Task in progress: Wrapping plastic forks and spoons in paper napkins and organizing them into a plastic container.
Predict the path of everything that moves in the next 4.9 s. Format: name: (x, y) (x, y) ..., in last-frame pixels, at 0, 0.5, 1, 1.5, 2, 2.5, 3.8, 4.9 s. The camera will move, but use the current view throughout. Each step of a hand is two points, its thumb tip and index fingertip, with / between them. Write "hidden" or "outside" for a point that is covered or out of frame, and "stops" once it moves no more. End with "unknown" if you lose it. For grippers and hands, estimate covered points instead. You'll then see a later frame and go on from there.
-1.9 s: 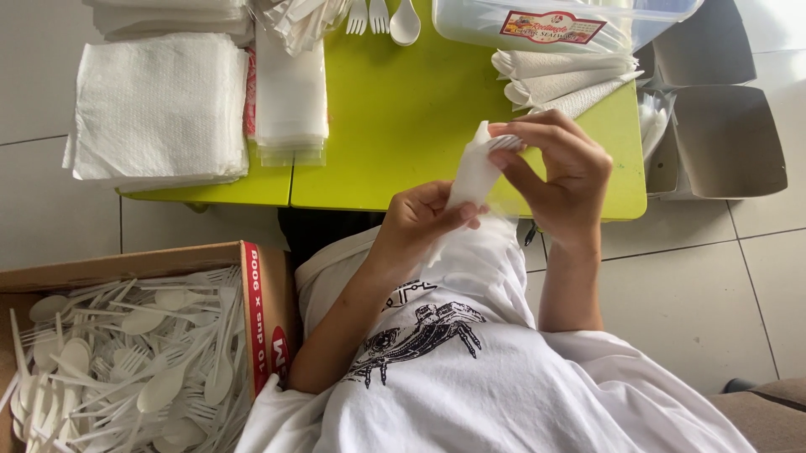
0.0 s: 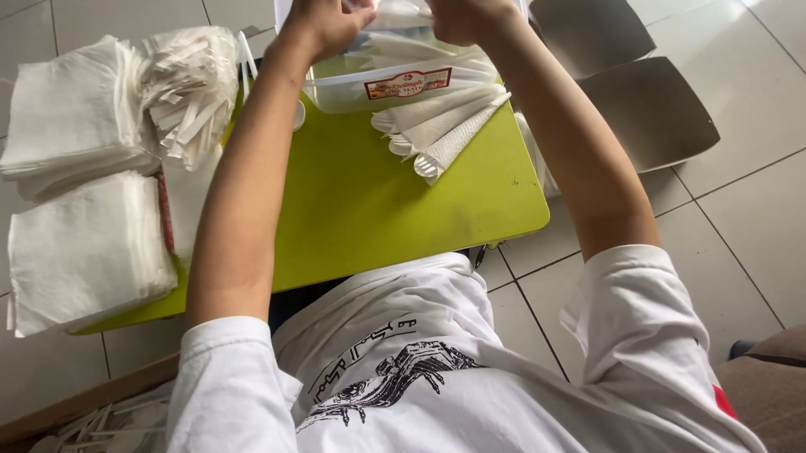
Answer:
napkin-wrapped cutlery in clear sleeve: (401, 13) (394, 29) hidden hidden hidden hidden hidden hidden
napkin-rolled fork and spoon: (460, 136) (460, 136) (460, 136) (460, 136) (460, 136) (460, 136) (470, 150) (440, 170)
clear plastic sleeve: hidden hidden hidden hidden (197, 233) (179, 243) (325, 252) (350, 249)
left hand: (375, 18)/(361, 19) (353, 21)/(350, 34) (299, 99)/(306, 73) (205, 242)/(190, 222) (204, 254)/(199, 245) (195, 275)/(174, 262) (413, 171)/(429, 169) (392, 186)/(390, 183)

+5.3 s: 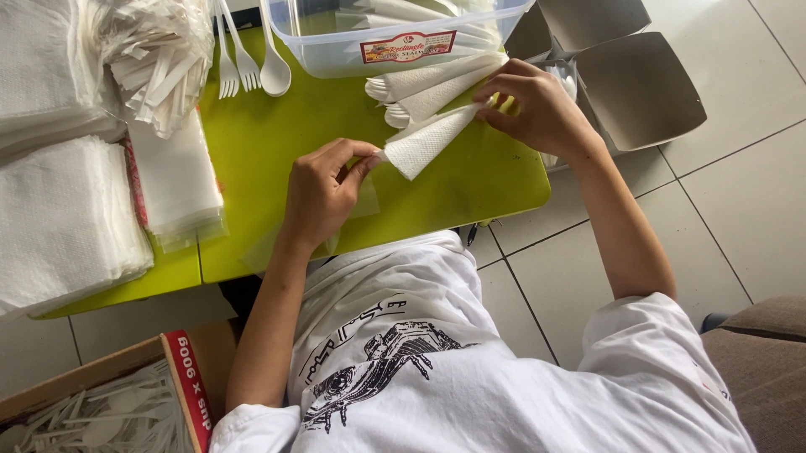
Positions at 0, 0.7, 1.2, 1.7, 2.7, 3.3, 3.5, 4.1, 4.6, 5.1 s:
napkin-rolled fork and spoon: (428, 138) (407, 148) (393, 155) (386, 158) (373, 179) (379, 180) (374, 187) (361, 206) (506, 161) (490, 238)
clear plastic sleeve: (334, 220) (320, 242) (322, 255) (325, 238) hidden (318, 246) (314, 254) (293, 262) (349, 269) (349, 275)
left hand: (379, 161)/(377, 159) (344, 181)/(343, 179) (331, 186)/(327, 177) (328, 188)/(323, 171) (319, 188)/(316, 180) (326, 202)/(326, 182) (313, 194)/(320, 186) (277, 179)/(290, 142) (347, 237)/(330, 206) (359, 238)/(341, 231)
right hand: (482, 112)/(477, 100) (491, 103)/(480, 106) (475, 137)/(465, 126) (470, 147)/(457, 143) (445, 175)/(435, 171) (450, 161)/(437, 154) (440, 171)/(425, 150) (431, 202)/(415, 193) (390, 196)/(404, 181) (383, 222)/(399, 216)

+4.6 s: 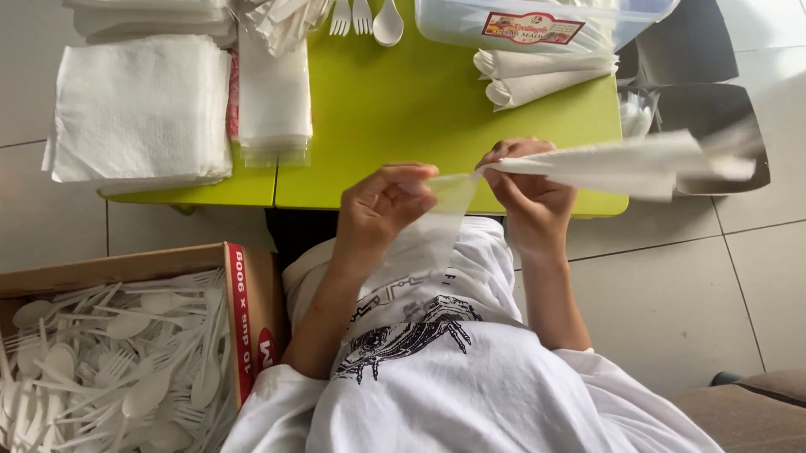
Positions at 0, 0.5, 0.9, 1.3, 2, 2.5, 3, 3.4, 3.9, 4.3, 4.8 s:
napkin-rolled fork and spoon: (617, 164) (588, 232) (594, 259) (571, 280) (571, 148) (506, 129) (502, 144) (491, 157) (496, 141) (484, 142) (478, 129)
clear plastic sleeve: (426, 233) (431, 237) (430, 232) (442, 233) (436, 233) (438, 234) (428, 230) (430, 230) (432, 234) (419, 220) (436, 232)
left hand: (433, 202)/(425, 168) (451, 204)/(437, 193) (448, 207)/(434, 197) (455, 216)/(452, 204) (447, 206)/(448, 190) (448, 208)/(447, 191) (447, 203)/(443, 181) (447, 209)/(444, 187) (427, 194)/(432, 190) (425, 195)/(418, 179) (429, 196)/(434, 176)
right hand: (483, 173)/(502, 162) (476, 194)/(496, 192) (473, 209)/(493, 205) (470, 208)/(483, 210) (496, 178)/(497, 155) (504, 157)/(555, 96) (498, 156)/(505, 151) (506, 137)/(512, 145) (512, 121)/(539, 61) (536, 68)/(528, 68) (521, 82)/(532, 62)

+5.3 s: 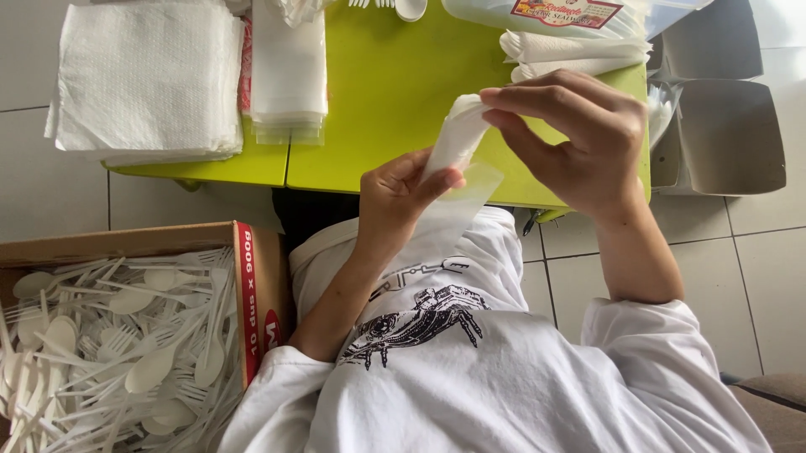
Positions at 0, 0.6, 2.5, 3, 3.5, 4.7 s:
napkin-rolled fork and spoon: (453, 145) (448, 149) outside hidden hidden hidden
clear plastic sleeve: (447, 214) (448, 213) outside hidden hidden hidden
left hand: (454, 176)/(454, 156) (450, 164)/(464, 136) outside outside (326, 78)/(336, 44) (287, 137)/(297, 125)

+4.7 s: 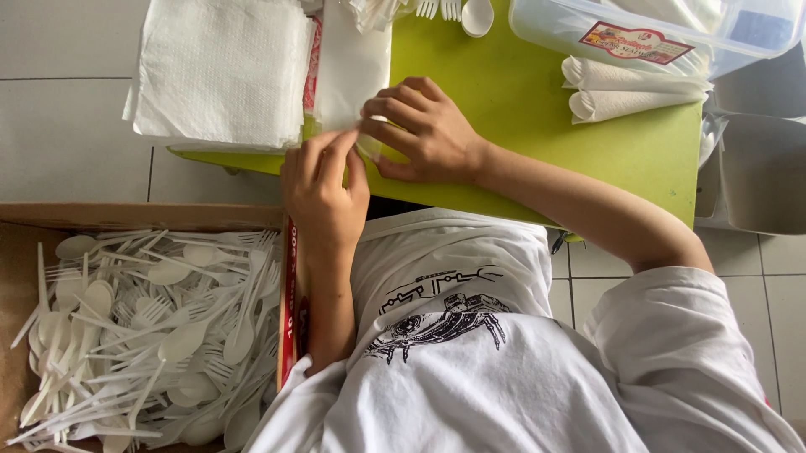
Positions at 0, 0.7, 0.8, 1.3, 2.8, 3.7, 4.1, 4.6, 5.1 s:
napkin-rolled fork and spoon: (630, 103) (630, 103) (630, 103) (614, 122) (570, 181) (574, 191) (568, 175) (542, 159) (514, 135)
clear plastic sleeve: (356, 126) (490, 164) (495, 166) (483, 170) (488, 212) (490, 217) (474, 222) (463, 212) (463, 199)
left hand: (344, 141)/(357, 131) (504, 146)/(500, 107) (507, 150)/(510, 112) (470, 136)/(504, 96) (503, 204)/(524, 195) (511, 223)/(528, 214) (506, 189)/(508, 183) (481, 147)/(478, 150) (452, 127)/(445, 141)
right hand: (364, 147)/(363, 126) (619, 105)/(612, 93) (673, 96)/(667, 81) (647, 135)/(648, 120) (625, 161)/(617, 152) (625, 169)/(615, 161) (628, 167)/(618, 160) (601, 185)/(599, 168) (580, 155)/(578, 149)

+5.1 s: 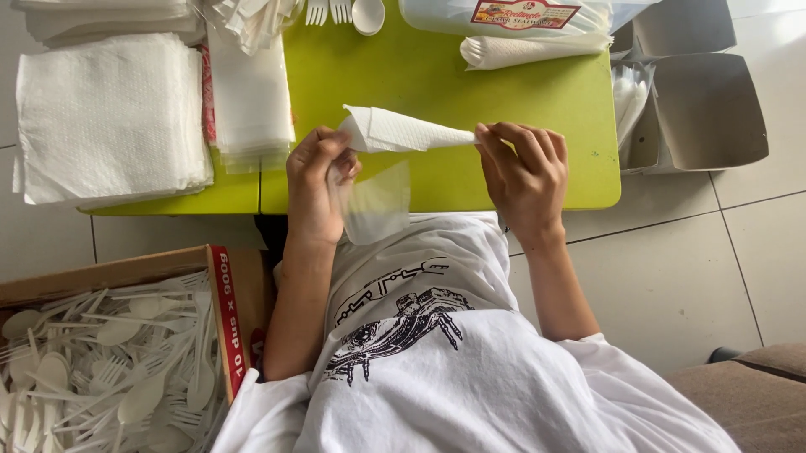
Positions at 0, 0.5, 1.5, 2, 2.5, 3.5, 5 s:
napkin-rolled fork and spoon: (405, 132) (519, 43) (543, 82) (537, 98) (530, 113) (503, 115) (416, 154)
clear plastic sleeve: (375, 204) (386, 234) (389, 181) (391, 184) (395, 184) (403, 190) (416, 183)
left hand: (345, 135)/(343, 150) (386, 164)/(361, 98) (396, 158)/(404, 124) (404, 168)/(393, 125) (408, 169)/(395, 123) (412, 168)/(413, 154) (424, 177)/(413, 131)
right hand: (484, 139)/(477, 134) (492, 128)/(489, 114) (446, 143)/(456, 125) (438, 150)/(453, 131) (430, 158)/(445, 136) (447, 153)/(447, 143) (469, 136)/(467, 126)

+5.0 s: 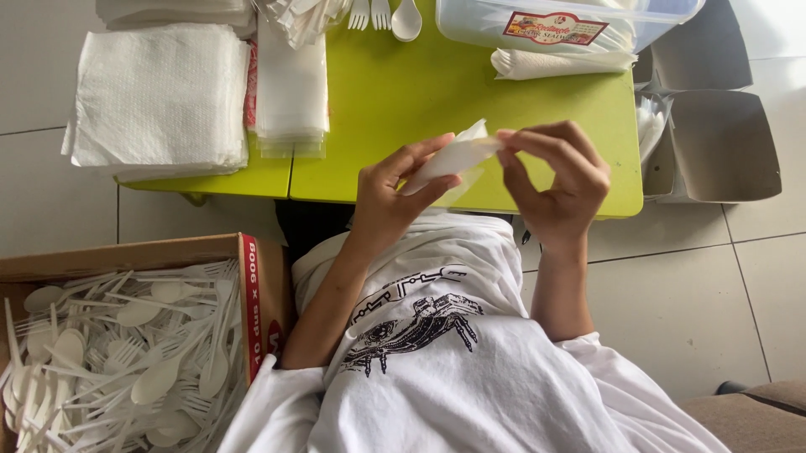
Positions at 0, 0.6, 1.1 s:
napkin-rolled fork and spoon: (451, 160) (436, 183) outside
clear plastic sleeve: (451, 186) (452, 185) outside
left hand: (456, 183)/(448, 139) (458, 153)/(461, 125) outside
right hand: (503, 146)/(503, 135) (460, 197)/(509, 98) outside

